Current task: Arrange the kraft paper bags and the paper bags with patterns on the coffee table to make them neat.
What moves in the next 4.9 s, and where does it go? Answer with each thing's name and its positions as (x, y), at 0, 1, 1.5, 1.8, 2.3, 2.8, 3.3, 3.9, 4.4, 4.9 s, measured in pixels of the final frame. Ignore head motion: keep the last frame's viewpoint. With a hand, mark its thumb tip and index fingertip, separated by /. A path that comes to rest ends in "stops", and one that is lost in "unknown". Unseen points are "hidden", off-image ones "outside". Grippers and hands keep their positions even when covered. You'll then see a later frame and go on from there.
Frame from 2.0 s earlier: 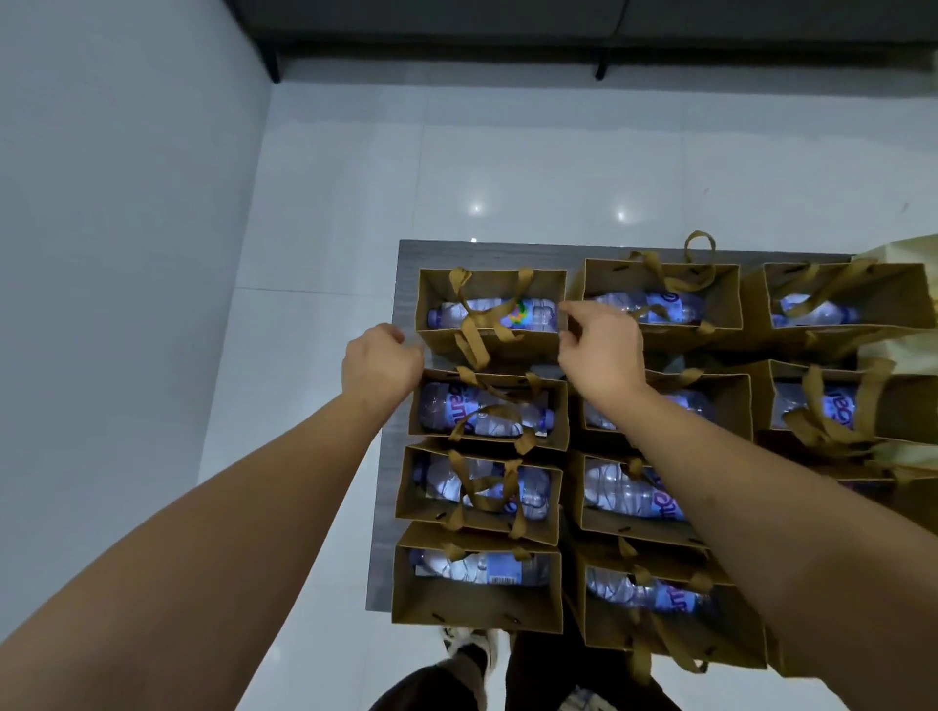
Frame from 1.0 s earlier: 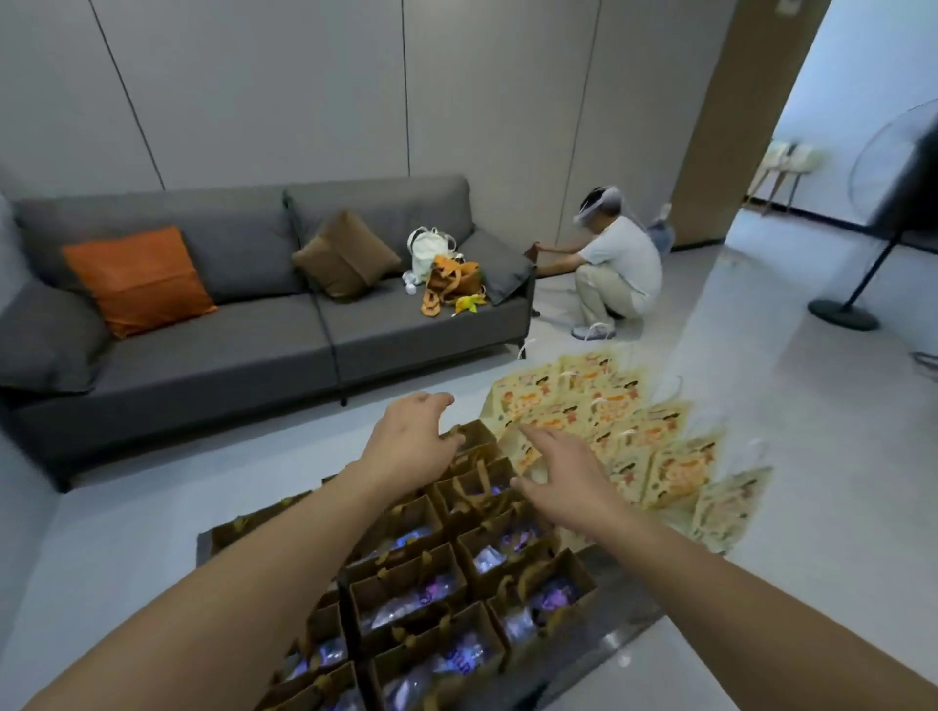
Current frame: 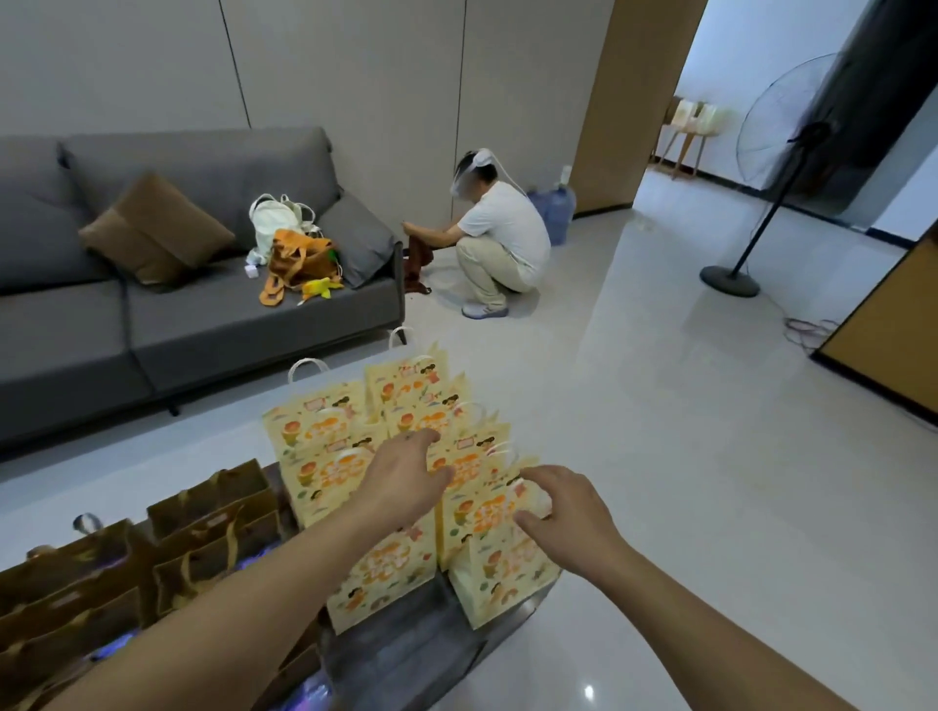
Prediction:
yellow patterned paper bag: (407, 383) (407, 383) (407, 383) (407, 383) (407, 383) (407, 383) (407, 383) (407, 383) (407, 386) (414, 359)
left hand: (454, 458)/(437, 425) (498, 419)/(475, 402) (462, 477)/(446, 461) (455, 481)/(439, 465) (464, 473)/(452, 460) (464, 457)/(453, 446) (415, 424)/(411, 411) (388, 411)/(386, 402) (342, 363)/(337, 359) (313, 366)/(310, 378)
right hand: (513, 508)/(518, 469) (555, 416)/(539, 393) (502, 472)/(500, 480) (496, 463)/(494, 462) (508, 473)/(502, 473) (502, 436)/(494, 438) (473, 393)/(463, 396) (444, 372)/(433, 371) (395, 344)/(410, 352) (407, 302)/(429, 307)

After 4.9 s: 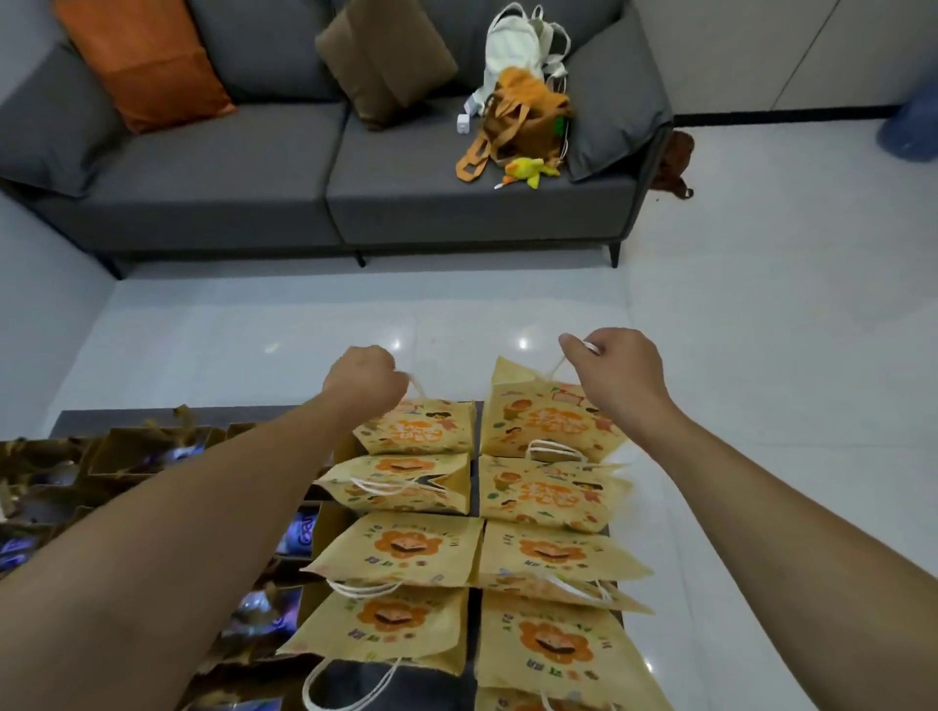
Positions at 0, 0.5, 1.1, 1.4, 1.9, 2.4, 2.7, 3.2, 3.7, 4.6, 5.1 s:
yellow patterned paper bag: (418, 428) (339, 350) (131, 399) (109, 427) (164, 429) (169, 468) (176, 476) (180, 484) (196, 509) (153, 553) (266, 513)
yellow patterned paper bag: (550, 418) (540, 384) (442, 331) (385, 322) (375, 419) (375, 425) (374, 417) stops
yellow patterned paper bag: (399, 550) (399, 550) (399, 550) (399, 550) (399, 550) (399, 550) (399, 550) (399, 550) (396, 581) (379, 636) (447, 707)
left hand: (396, 372)/(384, 389) (234, 200)/(237, 227) outside outside outside outside outside outside outside outside outside
right hand: (573, 334)/(606, 371) (520, 210)/(545, 278) (395, 148)/(426, 207) (333, 177)/(363, 226) (327, 362)/(349, 382) (329, 379)/(350, 388) (359, 403)/(375, 367) (354, 472)/(371, 455) (313, 559)/(350, 613) (220, 604)/(264, 654) outside

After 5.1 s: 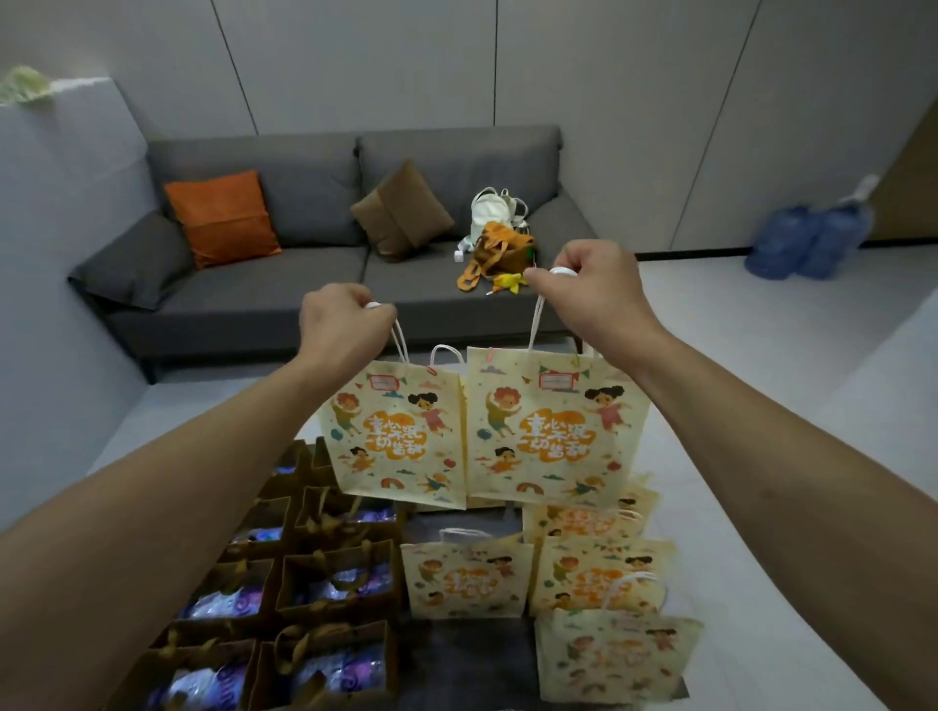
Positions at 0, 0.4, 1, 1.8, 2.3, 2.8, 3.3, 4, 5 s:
yellow patterned paper bag: (396, 435) (443, 430) (462, 488) (468, 514) stops
yellow patterned paper bag: (554, 432) (594, 445) (609, 481) (573, 469) (611, 427) (611, 361) (549, 436) (461, 560) (474, 556)
yellow patterned paper bag: (467, 579) (467, 579) (467, 579) (466, 575) (448, 528) (383, 493) (247, 614) (176, 643) (285, 614)
left hand: (384, 306)/(380, 328) (442, 318)/(438, 336) (464, 404)/(463, 419) (475, 476)/(465, 536) (479, 401)/(478, 427) (380, 350)/(382, 380) (101, 404)/(111, 438) (3, 465)/(16, 483) (237, 466)/(251, 488)
right hand: (525, 268)/(545, 290) (571, 268)/(589, 287) (592, 297)/(614, 322) (549, 300)/(570, 323) (647, 200)/(661, 238) outside (440, 9)/(495, 110) (375, 453)/(426, 483) (462, 531)/(474, 497)

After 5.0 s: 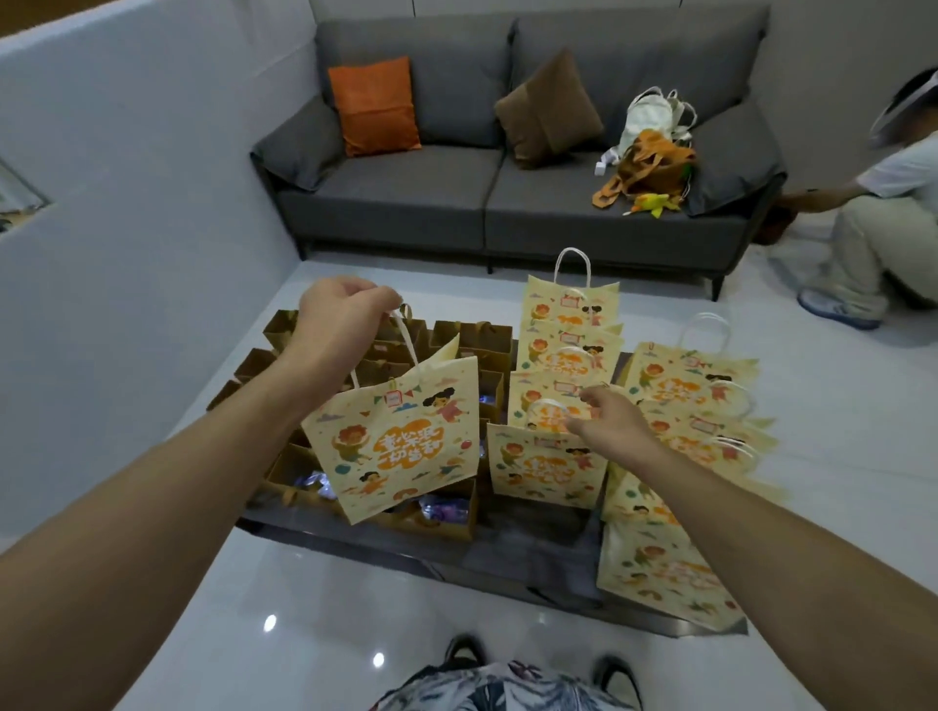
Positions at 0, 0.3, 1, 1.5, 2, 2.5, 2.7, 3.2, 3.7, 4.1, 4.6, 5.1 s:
yellow patterned paper bag: (402, 441) (453, 476) (600, 524) (602, 499) (590, 497) (583, 506) (591, 516) (569, 551) (434, 615) (351, 625) (372, 542) (425, 380)
yellow patterned paper bag: (663, 575) (663, 575) (663, 575) (663, 575) (663, 575) (692, 573) (705, 568) (681, 514) (568, 507) (534, 501) (541, 517) (541, 517)
left hand: (398, 290)/(405, 312) (454, 331)/(457, 360) (603, 400)/(594, 429) (611, 387)/(596, 416) (605, 402)/(597, 431) (596, 394)/(582, 420) (590, 400)/(592, 428) (522, 381)/(531, 424) (360, 446)/(371, 500) (273, 462)/(291, 507) (319, 386)/(327, 432) (410, 145)/(409, 204)
right hand: (564, 413)/(580, 389) (680, 434)/(677, 434) (802, 502)/(792, 496) (794, 478)/(783, 469) (755, 493)/(751, 493) (722, 496)/(784, 515) (728, 475)/(797, 497) (727, 420)/(812, 445) (560, 440)/(595, 453) (511, 443)/(536, 465) (528, 441)/(526, 438) (530, 335)/(540, 291)

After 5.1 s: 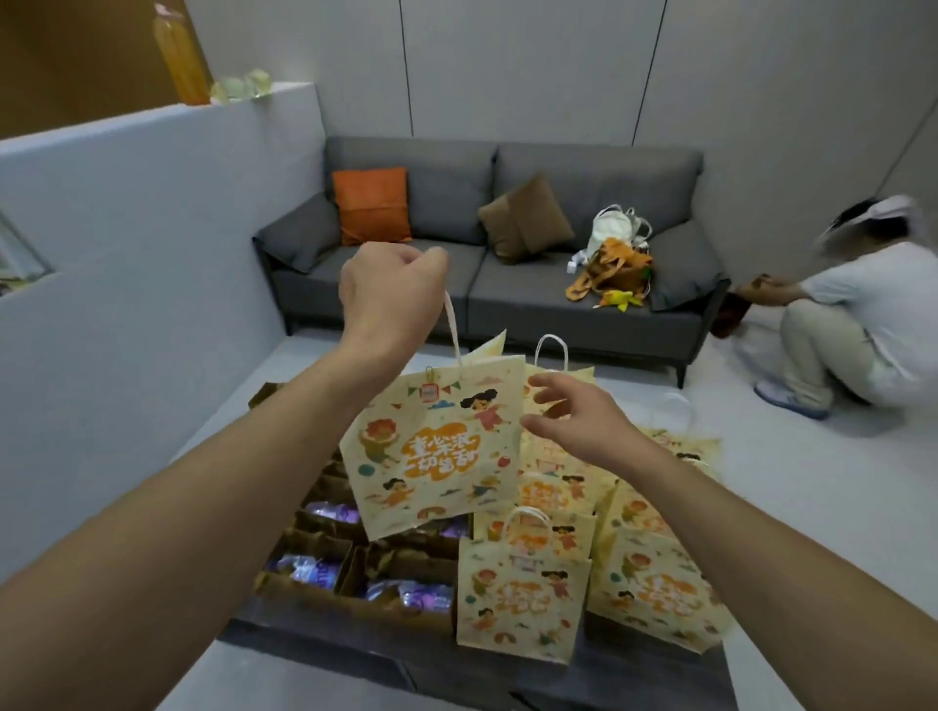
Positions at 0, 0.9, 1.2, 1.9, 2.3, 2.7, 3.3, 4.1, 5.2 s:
yellow patterned paper bag: (437, 449) (602, 401) (628, 383) (705, 403) (738, 444) (720, 487) (694, 509) (681, 497) (681, 497)
yellow patterned paper bag: (645, 513) (645, 513) (672, 511) (860, 496) (910, 506) (901, 479) (802, 399) (649, 398) (645, 401)
yellow patterned paper bag: (682, 452) (682, 452) (682, 452) (682, 452) (682, 452) (682, 452) (682, 452) (682, 452) (644, 444)
left hand: (433, 258)/(430, 302) (645, 243)/(643, 259) (675, 240)/(673, 257) (791, 249)/(775, 269) (806, 322)/(796, 335) (775, 398)/(756, 416) (719, 446)/(705, 456) (615, 426)/(612, 435) (647, 479)/(647, 485)
right hand: (520, 414)/(529, 376) (719, 460)/(725, 455) (695, 488)/(701, 486) (911, 394)/(932, 420) outside outside (823, 323)/(848, 344) (651, 346)/(659, 361) (668, 419)/(666, 427)

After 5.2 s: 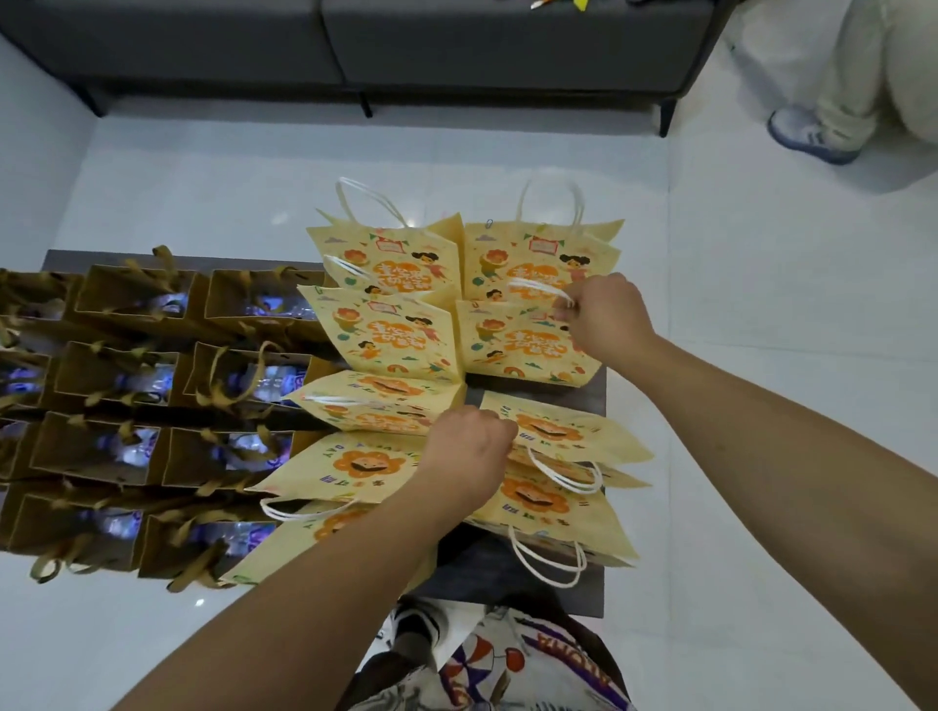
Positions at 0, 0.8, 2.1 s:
yellow patterned paper bag: (564, 435) (554, 415) (546, 470)
yellow patterned paper bag: (554, 510) (554, 510) (529, 514)
left hand: (504, 432)/(507, 433) (500, 370)/(502, 373) (480, 533)/(474, 498)
right hand: (565, 304)/(564, 314) (619, 386)/(612, 385) (608, 541)/(599, 530)

